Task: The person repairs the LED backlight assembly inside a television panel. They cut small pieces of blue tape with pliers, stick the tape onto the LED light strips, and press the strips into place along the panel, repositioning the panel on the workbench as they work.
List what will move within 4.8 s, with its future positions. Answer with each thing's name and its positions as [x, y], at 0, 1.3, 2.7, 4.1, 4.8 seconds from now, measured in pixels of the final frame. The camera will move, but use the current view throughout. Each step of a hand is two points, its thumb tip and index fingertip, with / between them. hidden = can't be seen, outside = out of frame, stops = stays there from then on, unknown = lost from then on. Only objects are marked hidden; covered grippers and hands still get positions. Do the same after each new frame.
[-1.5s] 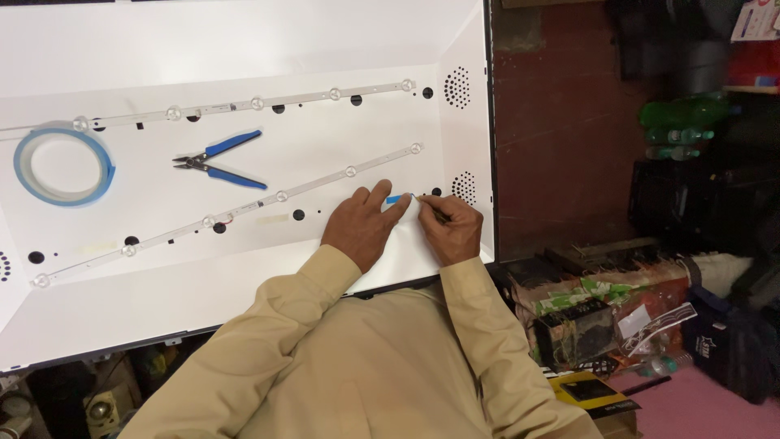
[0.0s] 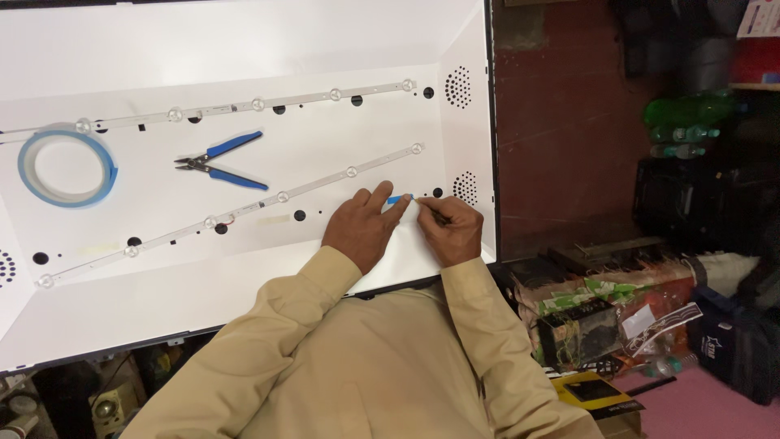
small yellow screwdriver: [434, 211] [435, 210] [441, 197] [273, 241] [178, 174]
left hand: [384, 219]/[409, 191] [393, 217]/[410, 192] [417, 204]/[419, 197] [114, 399]/[116, 382] [92, 280]/[96, 257]
right hand: [425, 208]/[423, 199] [425, 206]/[424, 197] [439, 192]/[438, 191] [256, 252]/[243, 238] [349, 197]/[330, 173]

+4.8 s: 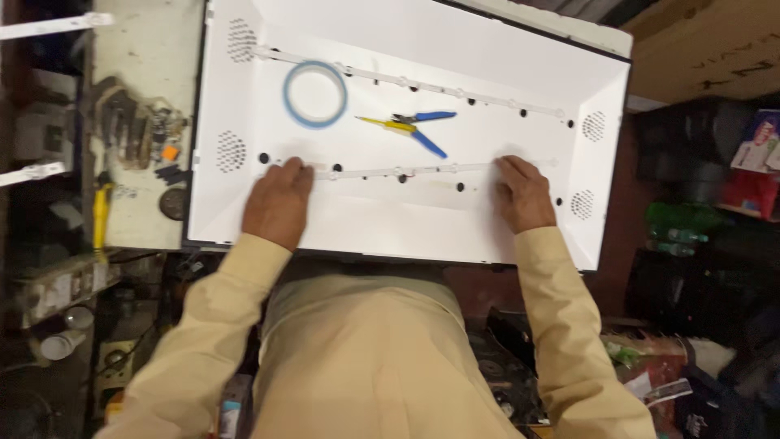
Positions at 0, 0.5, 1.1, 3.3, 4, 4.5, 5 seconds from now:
white LED strip with round lenses: [418, 171] [421, 172] [422, 180] [433, 184] stops
left hand: [305, 184]/[312, 167] [298, 174]/[302, 169] [301, 171]/[316, 151] [296, 162]/[305, 156] [282, 163]/[295, 152] stops
right hand: [503, 181]/[497, 158] [507, 181]/[503, 171] [528, 207]/[528, 191] [551, 194]/[550, 188] [552, 203]/[551, 191] stops

